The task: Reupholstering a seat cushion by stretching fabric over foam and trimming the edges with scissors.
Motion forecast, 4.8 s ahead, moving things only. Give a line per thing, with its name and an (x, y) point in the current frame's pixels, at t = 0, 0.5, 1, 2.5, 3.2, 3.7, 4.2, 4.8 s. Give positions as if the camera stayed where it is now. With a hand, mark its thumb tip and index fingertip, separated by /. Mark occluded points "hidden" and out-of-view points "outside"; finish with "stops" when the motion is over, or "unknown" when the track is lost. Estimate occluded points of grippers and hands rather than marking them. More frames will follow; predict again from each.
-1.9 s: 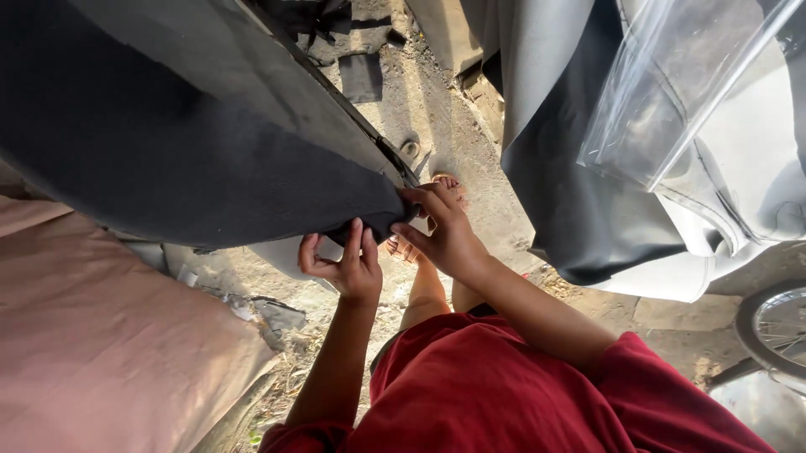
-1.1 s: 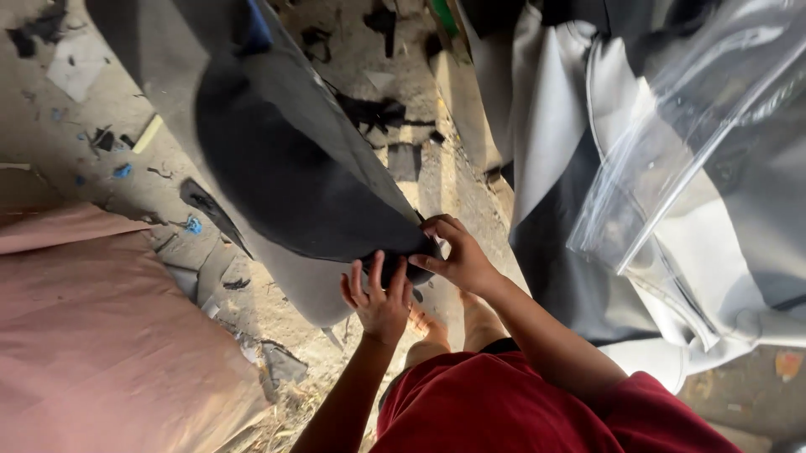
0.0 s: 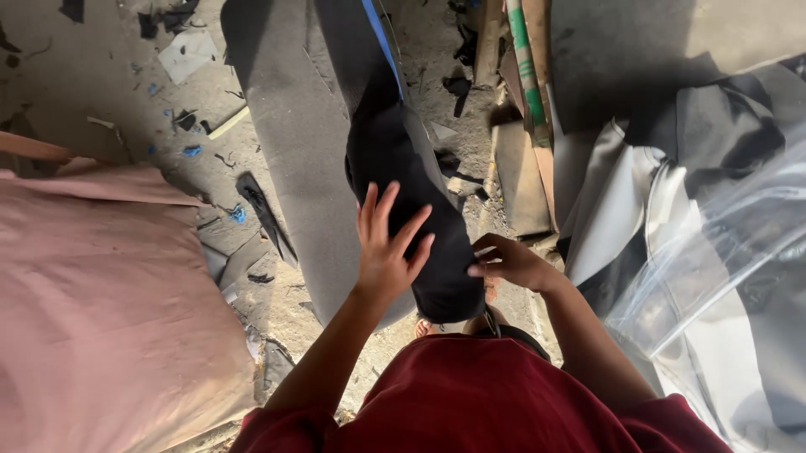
black fabric strip: (409, 189) (386, 169) (381, 130) (358, 140) (359, 122) (362, 95) (361, 79) (359, 69)
left hand: (431, 233)/(425, 205) (371, 168)/(344, 139) (385, 92)/(389, 105) (369, 121)/(372, 117) (379, 131)/(375, 128) (378, 121)/(378, 118) (367, 113)/(357, 106) (379, 111)/(355, 75)
right hand: (470, 265)/(475, 247) (433, 219)/(442, 213) (450, 172)/(449, 175) (416, 189)/(416, 177) outside/(384, 18) (335, 4)/(350, 8) outside (349, 9)/outside

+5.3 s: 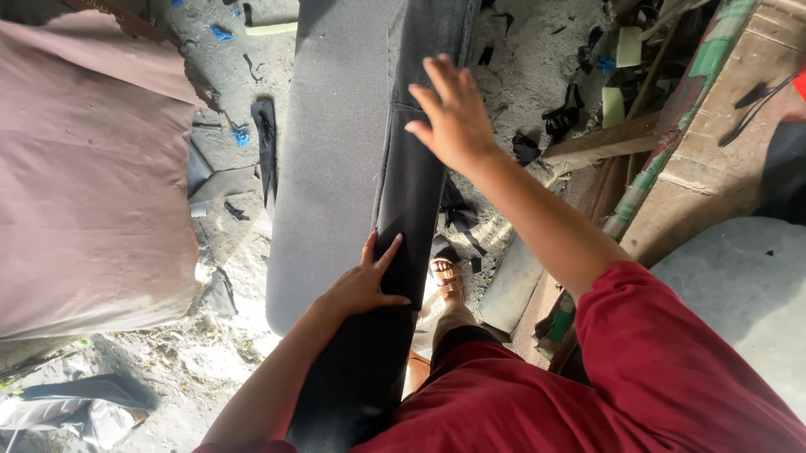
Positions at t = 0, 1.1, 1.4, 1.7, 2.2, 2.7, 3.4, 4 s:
black fabric strip: (405, 226) (399, 199) (395, 192) (398, 204) (413, 215) (403, 211) (411, 210) (417, 209)
clear plastic container: hidden hidden hidden outside outside (723, 202) (778, 190) (800, 193)
left hand: (407, 307)/(400, 237) (397, 280)/(406, 245) (389, 283)/(397, 247) (394, 297)/(401, 260) (411, 308)/(416, 273) (400, 298)/(407, 264) (408, 292)/(414, 256) (408, 294)/(417, 258)
right hand: (410, 131)/(417, 92) (491, 182)/(498, 150) (746, 65)/(747, 50) outside outside (679, 262)/(675, 251) (738, 159)/(744, 150) outside

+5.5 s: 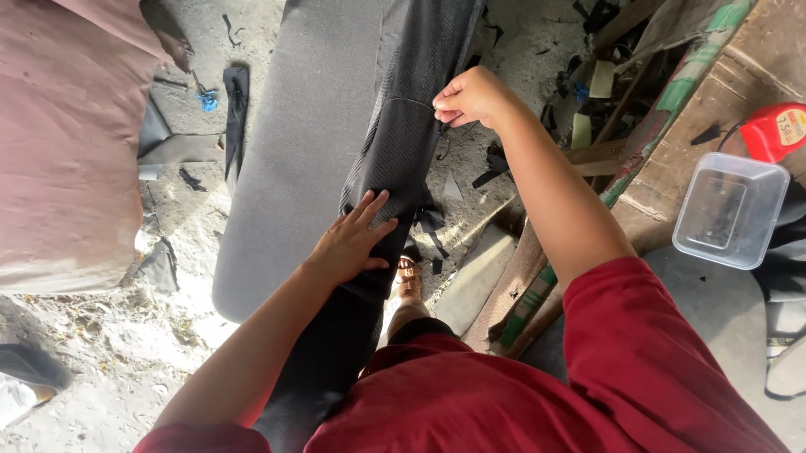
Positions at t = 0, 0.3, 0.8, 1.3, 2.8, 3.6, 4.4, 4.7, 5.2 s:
black fabric strip: (390, 176) (389, 177) (389, 175) (390, 174) (389, 183) (372, 232) (332, 304) (316, 324) (324, 313)
gold thumbtack: (437, 106) (435, 109) (436, 109) (443, 91) (436, 154) (422, 145) stops
left hand: (385, 267)/(395, 221) (386, 268)/(397, 222) (389, 266)/(400, 222) (391, 271)/(404, 227) (392, 269)/(412, 220) (386, 271)/(382, 229) (215, 445)/(191, 422) outside outside
right hand: (436, 106)/(434, 107) (438, 108)/(433, 115) (449, 101)/(433, 114) (439, 100)/(438, 90) (431, 154)/(433, 149) (368, 217)/(364, 206) (351, 274)/(342, 271) (355, 277)/(346, 268) (365, 263)/(345, 263)

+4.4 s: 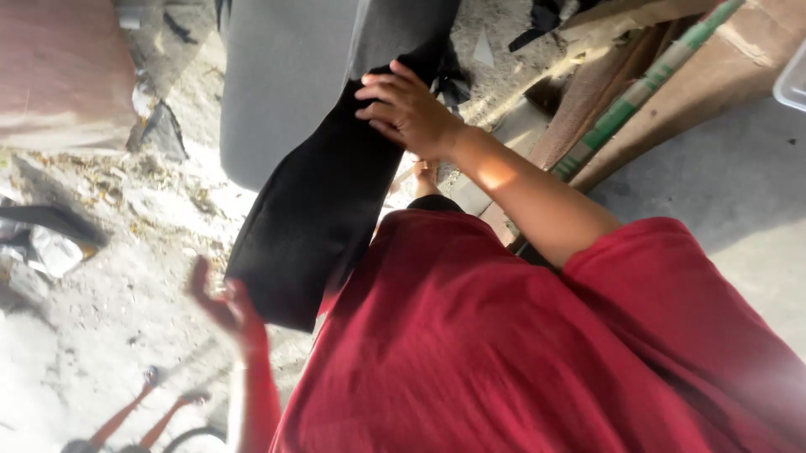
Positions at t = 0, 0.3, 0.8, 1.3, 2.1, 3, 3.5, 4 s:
black fabric strip: (346, 157) (329, 177) (337, 169) (370, 145) (373, 133) (372, 111) (400, 51) (405, 49)
left hand: (229, 284)/(202, 262) (303, 317)/(244, 310) (298, 359)/(296, 343) (381, 178)/(360, 137) (345, 121)/(353, 114) (350, 141)/(349, 130) (368, 141)/(364, 135) (369, 147)/(365, 140)
right hand: (368, 123)/(358, 118) (373, 123)/(362, 116) (384, 115)/(361, 113) (384, 114)/(361, 114) (389, 75)/(364, 82) (674, 101)/(678, 82) unknown

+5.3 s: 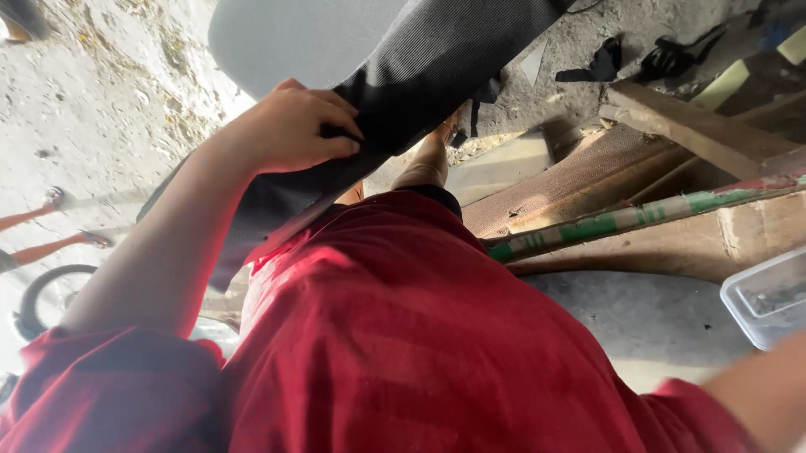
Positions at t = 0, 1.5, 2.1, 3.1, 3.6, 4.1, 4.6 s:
black fabric strip: (384, 101) (379, 107) (377, 106) (370, 111) (367, 112) (363, 123) (308, 150)
purple-handled scissors: hidden (436, 184) (427, 178) (415, 163) (402, 154) (479, 136) (375, 102)
left hand: (351, 145)/(360, 139) (364, 152)/(370, 150) (362, 156)/(368, 154) (362, 157)/(368, 161) (361, 159)/(368, 162) (362, 157)/(369, 158) (173, 104)/(168, 98)
right hand: (757, 283)/(742, 223) (420, 197)/(424, 192) (409, 192)/(421, 190) (394, 170)/(412, 180) (379, 160)/(401, 175) (438, 162)/(452, 140) (375, 126)/(385, 92)

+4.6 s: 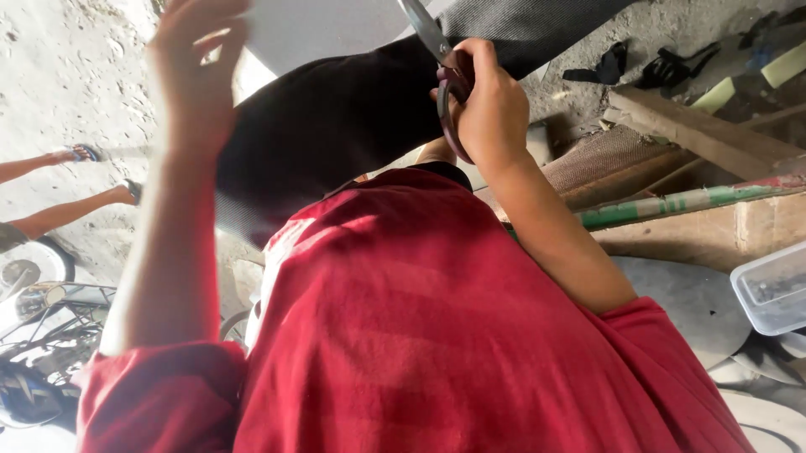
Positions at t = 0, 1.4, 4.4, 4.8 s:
black fabric strip: (365, 107) (304, 141) (302, 120) (318, 108)
purple-handled scissors: (446, 63) outside hidden hidden
left hand: (242, 33)/(238, 24) (243, 211)/(252, 212) (249, 220)/(247, 214) (216, 231)/(226, 222)
right hand: (438, 90)/(461, 52) (361, 35)/(354, 3) unknown

